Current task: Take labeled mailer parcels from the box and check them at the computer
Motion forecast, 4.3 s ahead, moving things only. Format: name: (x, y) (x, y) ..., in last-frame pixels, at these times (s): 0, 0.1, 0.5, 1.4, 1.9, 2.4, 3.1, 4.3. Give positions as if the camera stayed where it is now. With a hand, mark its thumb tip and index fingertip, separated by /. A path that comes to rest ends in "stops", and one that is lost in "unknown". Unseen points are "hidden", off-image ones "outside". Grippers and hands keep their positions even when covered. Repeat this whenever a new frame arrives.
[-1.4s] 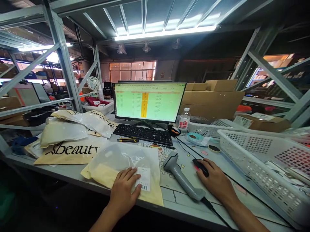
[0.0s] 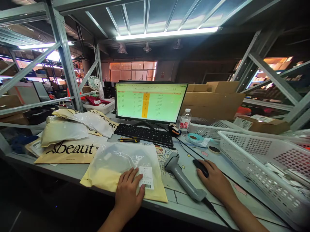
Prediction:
left hand: (141, 184)/(144, 176) (141, 184)/(144, 176) (141, 184)/(144, 176) (141, 184)/(144, 176) (140, 184)/(144, 176) (141, 184)/(144, 176) (140, 184)/(143, 176) (160, 157)/(159, 152)

